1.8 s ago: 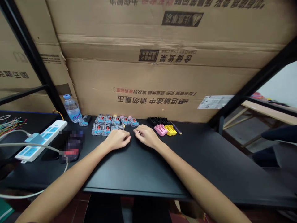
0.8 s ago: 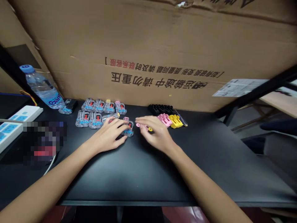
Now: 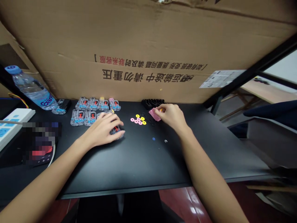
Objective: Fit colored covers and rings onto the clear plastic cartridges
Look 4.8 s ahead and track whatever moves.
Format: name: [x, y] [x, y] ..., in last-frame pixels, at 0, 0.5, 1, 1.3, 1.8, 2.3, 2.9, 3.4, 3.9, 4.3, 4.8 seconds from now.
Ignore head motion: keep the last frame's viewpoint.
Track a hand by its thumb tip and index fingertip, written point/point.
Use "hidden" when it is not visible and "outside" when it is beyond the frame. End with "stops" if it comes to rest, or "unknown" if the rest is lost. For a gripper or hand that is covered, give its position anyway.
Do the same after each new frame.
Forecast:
clear cartridge with pink tip: [115, 129] [117, 133] stops
pink plastic cover: [155, 115] [148, 110] [121, 123] [120, 122] [119, 121] [119, 122] [122, 125] [123, 126] [124, 126] [123, 123] [126, 123]
small pink ring: [132, 120] [132, 120] [130, 120] [129, 120] [125, 127] [127, 122] hidden hidden hidden hidden hidden
left hand: [124, 130]/[122, 127] [121, 122]/[122, 121] [122, 118]/[121, 115] [120, 116]/[119, 115] [118, 115]/[118, 114] [119, 117]/[119, 115] [124, 122]/[124, 126] [125, 125]/[123, 127] [125, 127]/[124, 126] [125, 126]/[126, 123] [123, 126]/[128, 126]
right hand: [156, 111]/[156, 113] [150, 106]/[149, 109] [131, 119]/[130, 118] [131, 122]/[129, 122] [125, 129]/[122, 127] [127, 122]/[125, 123] [125, 122]/[126, 123] [125, 124]/[124, 124] [126, 125]/[126, 127] [142, 111]/[142, 114] [135, 124]/[134, 125]

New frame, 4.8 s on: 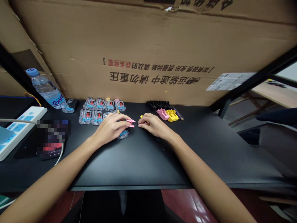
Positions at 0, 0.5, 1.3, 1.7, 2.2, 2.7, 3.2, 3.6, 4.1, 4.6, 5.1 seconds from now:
clear cartridge with pink tip: [123, 133] [123, 133] [123, 133] [123, 133] [123, 133] [123, 133] [123, 133] [123, 133] [126, 133] [127, 131] [132, 133]
pink plastic cover: [130, 123] [130, 123] [131, 124] [132, 123] [131, 122] [131, 121] [132, 121] [139, 115] [138, 117] [139, 115] [139, 118]
left hand: [128, 125]/[132, 126] [128, 126]/[133, 127] [126, 127]/[132, 130] [126, 127]/[131, 131] [126, 126]/[131, 130] [127, 127]/[132, 130] [130, 124]/[132, 122] [126, 119]/[122, 122] [127, 129]/[125, 132] [122, 122]/[125, 125] [124, 135]/[132, 130]
right hand: [139, 125]/[138, 125] [140, 123]/[139, 124] [133, 124]/[135, 126] [134, 125]/[138, 127] [134, 125]/[135, 121] [133, 125]/[132, 115] [139, 115]/[137, 114] [137, 118]/[136, 113] [138, 119]/[137, 113] [146, 113]/[145, 108] [139, 117]/[136, 112]

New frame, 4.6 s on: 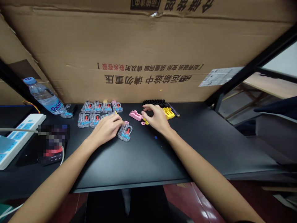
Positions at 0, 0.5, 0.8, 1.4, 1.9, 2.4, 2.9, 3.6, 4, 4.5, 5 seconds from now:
clear cartridge with pink tip: [125, 131] [130, 133] [130, 133] [129, 130] [120, 117] [122, 118] [124, 119] [123, 120] [127, 126] [130, 126] [122, 112]
pink plastic cover: [136, 115] [136, 118] [133, 120] [140, 111] [139, 115] [136, 122] [134, 124] [133, 125] [136, 122] [137, 122] [132, 114]
left hand: [119, 123]/[124, 126] [123, 136]/[130, 131] [125, 140]/[127, 133] [127, 133]/[132, 128] [122, 117]/[120, 111] [125, 117]/[120, 118] [127, 122]/[123, 124] [127, 122]/[124, 123] [121, 125]/[129, 121] [121, 124]/[130, 117] [123, 119]/[122, 112]
right hand: [143, 112]/[142, 108] [136, 117]/[133, 112] [131, 121]/[129, 118] [141, 109]/[137, 106] [137, 110]/[136, 115] [134, 113]/[131, 129] [132, 114]/[135, 131] [132, 114]/[133, 132] [137, 111]/[137, 122] [138, 112]/[135, 122] [137, 111]/[133, 115]

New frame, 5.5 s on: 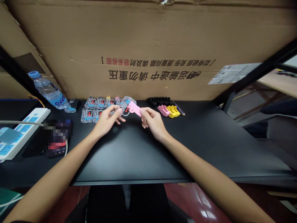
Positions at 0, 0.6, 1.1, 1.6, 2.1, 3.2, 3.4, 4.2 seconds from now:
clear cartridge with pink tip: [127, 105] [126, 110] [128, 108] [129, 105] [131, 110] [130, 115] [129, 115] [135, 104]
pink plastic cover: [135, 109] [131, 114] [134, 112] [139, 109] [135, 115] [135, 116] [134, 117] [139, 105]
left hand: [123, 109]/[122, 113] [130, 120]/[125, 110] [129, 118]/[121, 100] [125, 113]/[117, 98] [130, 119]/[123, 103] [129, 120]/[132, 111] [126, 120]/[129, 120] [122, 119]/[121, 107]
right hand: [140, 109]/[140, 114] [133, 117]/[134, 120] [135, 116]/[136, 118] [138, 114]/[138, 116] [134, 119]/[136, 123] [136, 114]/[137, 125] [138, 113]/[145, 124] [136, 119]/[132, 111]

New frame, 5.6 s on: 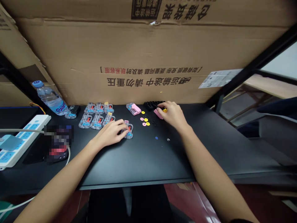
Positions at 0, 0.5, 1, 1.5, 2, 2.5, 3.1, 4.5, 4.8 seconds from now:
clear cartridge with pink tip: [128, 129] [128, 131] [127, 131] [126, 121] [124, 119] stops
pink plastic cover: [159, 113] [155, 110] [137, 125] [136, 125] [127, 121] [124, 122] [126, 124] [128, 128] [127, 129]
small pink ring: [144, 124] [144, 124] [144, 124] [144, 124] [144, 124] [144, 124] [130, 125] [130, 126] hidden
left hand: [127, 130]/[128, 131] [129, 136]/[133, 129] [129, 136]/[131, 131] [124, 129]/[128, 131] [127, 123]/[127, 114] [125, 123]/[125, 111] [127, 123]/[125, 122] [128, 126]/[128, 126] [127, 125]/[127, 128]
right hand: [157, 108]/[156, 108] [154, 107]/[156, 110] [133, 124]/[133, 125] [133, 126]/[133, 124] [133, 122]/[128, 114] [143, 124]/[143, 126] [129, 127]/[130, 127] stops

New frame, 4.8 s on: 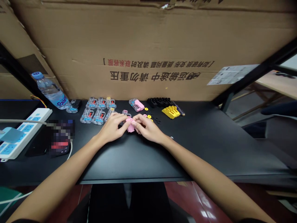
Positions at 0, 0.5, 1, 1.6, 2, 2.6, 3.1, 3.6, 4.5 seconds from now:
pink plastic cover: [130, 125] [131, 126] [129, 126] [129, 126] [129, 126] [129, 125] [129, 125] [132, 123] [136, 119]
right hand: [132, 122]/[133, 125] [131, 124]/[133, 125] [131, 124]/[131, 124] [130, 125]/[131, 127] [131, 122]/[132, 126] [130, 123]/[131, 125] [134, 118]/[132, 125] [142, 118]/[140, 119] [139, 123]/[137, 124]

